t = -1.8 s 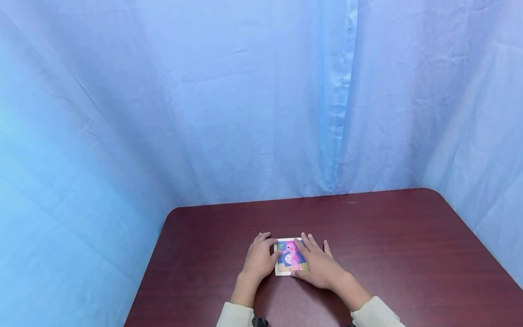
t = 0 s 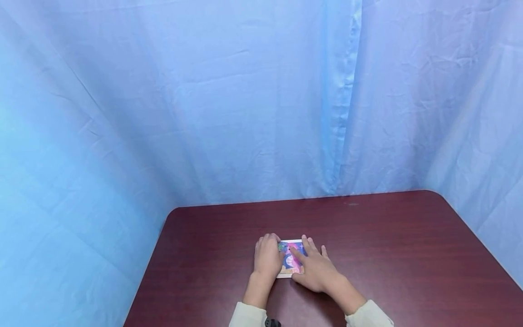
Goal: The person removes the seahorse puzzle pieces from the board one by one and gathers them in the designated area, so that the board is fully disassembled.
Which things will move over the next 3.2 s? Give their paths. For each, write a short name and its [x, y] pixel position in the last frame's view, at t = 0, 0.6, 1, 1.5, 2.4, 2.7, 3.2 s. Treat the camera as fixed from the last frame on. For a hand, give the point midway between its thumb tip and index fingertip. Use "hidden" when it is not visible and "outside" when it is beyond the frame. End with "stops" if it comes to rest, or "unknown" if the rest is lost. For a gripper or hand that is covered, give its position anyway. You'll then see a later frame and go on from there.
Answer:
blue-green corner puzzle piece: [283, 247] [278, 246] [260, 245] [243, 248] [237, 251] [237, 251] hidden
left hand: [285, 245] [280, 241] [263, 239] [246, 241] [239, 246] [237, 245] [257, 240]

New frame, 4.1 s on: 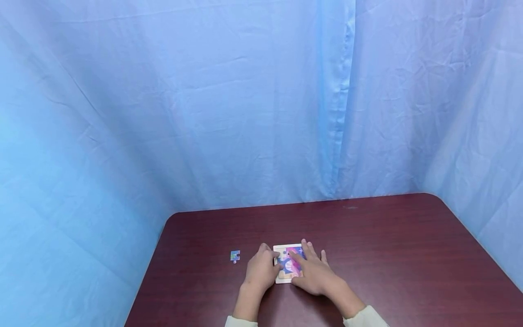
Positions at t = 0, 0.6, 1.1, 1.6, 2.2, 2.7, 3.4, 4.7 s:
blue and white edge puzzle piece: [284, 263] [283, 263] [282, 262] [281, 262] [275, 260] [261, 267] [237, 269] hidden
left hand: [284, 258] [285, 260] [284, 259] [283, 260] [277, 256] [264, 260] [240, 262] [259, 255]

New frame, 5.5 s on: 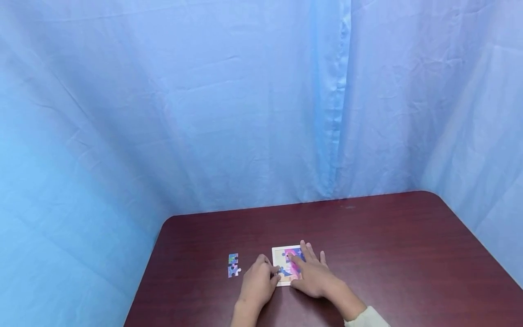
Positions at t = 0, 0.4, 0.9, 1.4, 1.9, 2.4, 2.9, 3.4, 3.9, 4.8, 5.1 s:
tan and blue corner puzzle piece: [283, 276] [283, 276] [283, 276] [282, 276] [283, 276] [283, 275] [283, 275] [268, 273] [241, 287] [234, 283] [234, 282]
left hand: [284, 271] [285, 272] [285, 272] [284, 272] [285, 274] [285, 270] [285, 271] [272, 268] [245, 278] [236, 274] [236, 275]

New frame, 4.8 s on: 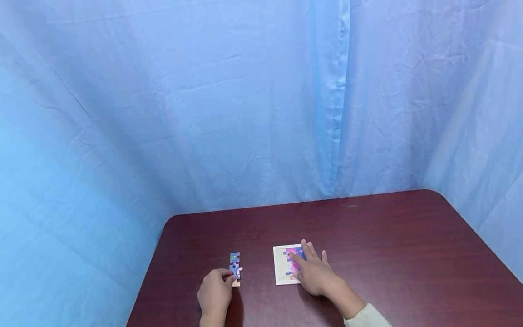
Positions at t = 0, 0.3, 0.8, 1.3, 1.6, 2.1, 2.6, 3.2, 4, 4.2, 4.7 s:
pink seahorse head puzzle piece: [291, 252] [291, 252] [291, 252] [291, 252] [291, 252] [291, 252] [291, 253] [291, 252] [286, 248] [280, 247] [264, 251]
left hand: [238, 272] [237, 273] [245, 265] [268, 265] [279, 263] [287, 253] [290, 254] [288, 253] [286, 252] [281, 250] [263, 250]

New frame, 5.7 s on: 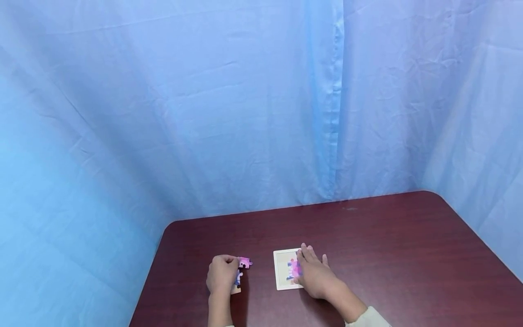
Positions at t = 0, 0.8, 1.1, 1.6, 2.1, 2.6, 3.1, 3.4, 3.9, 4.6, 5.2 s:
left hand: [243, 258] [242, 256] [245, 254] [258, 254] [274, 259] [287, 262] [295, 261] [295, 264] [296, 266] [295, 263] [294, 260]

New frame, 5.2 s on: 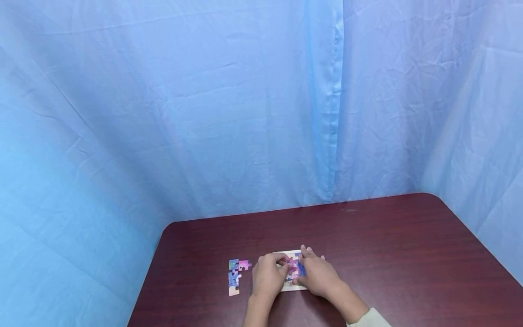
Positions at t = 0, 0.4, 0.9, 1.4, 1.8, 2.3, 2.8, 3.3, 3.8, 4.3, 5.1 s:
pink seahorse body puzzle piece: [293, 267] [288, 266] [280, 266] [264, 263] [250, 266] [245, 273] stops
left hand: [293, 261] [289, 262] [279, 262] [266, 257] [254, 257] [246, 262] [246, 268] [245, 268] [246, 265] [264, 266] [292, 274]

